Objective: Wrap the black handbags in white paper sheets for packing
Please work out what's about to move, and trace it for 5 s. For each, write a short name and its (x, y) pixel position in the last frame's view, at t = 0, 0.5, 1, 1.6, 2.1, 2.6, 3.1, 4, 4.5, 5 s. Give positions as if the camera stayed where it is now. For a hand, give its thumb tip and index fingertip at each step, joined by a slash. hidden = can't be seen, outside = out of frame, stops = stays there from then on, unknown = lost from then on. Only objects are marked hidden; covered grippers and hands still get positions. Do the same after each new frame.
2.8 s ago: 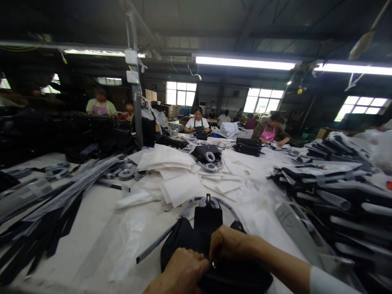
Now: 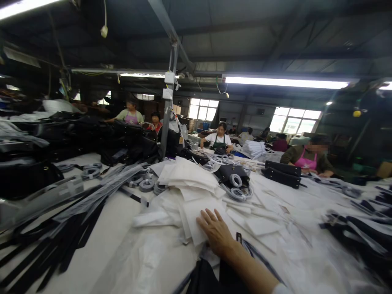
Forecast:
black handbag: (217, 279) outside outside outside outside outside outside outside outside outside
thin white paper sheet: (201, 216) (202, 216) (230, 247) outside (259, 283) outside outside outside outside outside
right hand: (210, 240)/(198, 221) (209, 230)/(204, 231) (283, 270)/(269, 276) outside outside outside outside unknown

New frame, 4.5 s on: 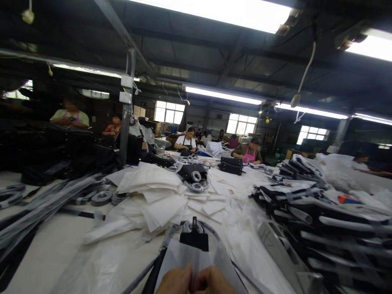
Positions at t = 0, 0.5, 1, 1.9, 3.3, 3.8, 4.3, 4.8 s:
black handbag: (195, 274) (193, 275) (194, 287) (195, 288) (192, 293) stops
thin white paper sheet: (196, 265) (197, 267) (199, 283) outside outside (203, 293) stops
left hand: (189, 288)/(191, 285) (199, 286)/(204, 275) outside/(202, 269) (191, 265)/(185, 263) (172, 257)/(180, 252) outside outside outside
right hand: outside/(197, 291) outside outside (200, 250)/(203, 259) (198, 289)/(192, 283) (198, 288)/(198, 286) (198, 289)/(197, 289) (199, 291)/(196, 293)

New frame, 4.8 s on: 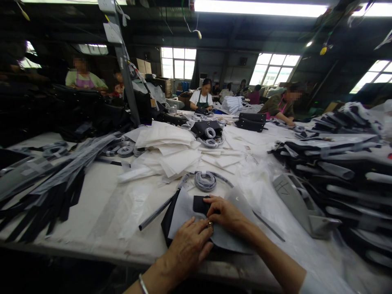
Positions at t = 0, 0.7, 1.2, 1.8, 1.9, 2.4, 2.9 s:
right hand: (210, 219)/(207, 220) (208, 226)/(208, 230) (210, 224)/(208, 227) (209, 231)/(207, 225) (209, 231)/(207, 227) (208, 224)/(210, 228) (211, 219)/(210, 221)

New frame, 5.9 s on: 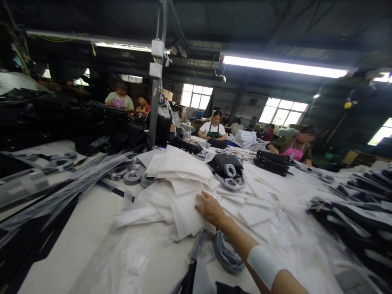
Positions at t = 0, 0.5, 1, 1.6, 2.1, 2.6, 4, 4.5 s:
white rectangular foam pad: hidden (256, 223) (266, 231) outside outside outside outside outside
right hand: (199, 203)/(198, 194) (256, 222)/(248, 215) (265, 229)/(253, 224) outside outside outside outside outside

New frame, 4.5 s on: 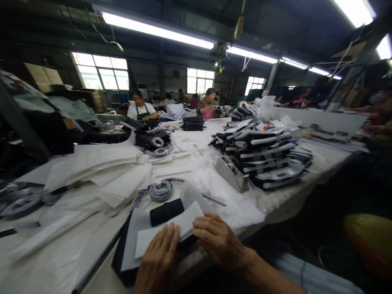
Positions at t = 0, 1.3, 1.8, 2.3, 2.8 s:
white rectangular foam pad: (170, 229) (176, 221) (175, 222) (171, 230) (171, 224)
long white foam strip: hidden hidden (180, 255) (146, 278) (139, 269)

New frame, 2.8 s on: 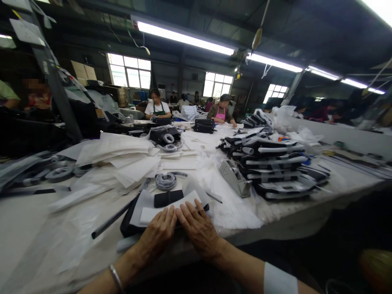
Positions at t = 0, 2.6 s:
black handbag: (167, 212) (153, 185)
long white foam strip: (141, 238) (155, 187)
left hand: (167, 223)/(177, 213) (136, 198)/(137, 186)
right hand: (184, 223)/(177, 211) (202, 204)/(203, 205)

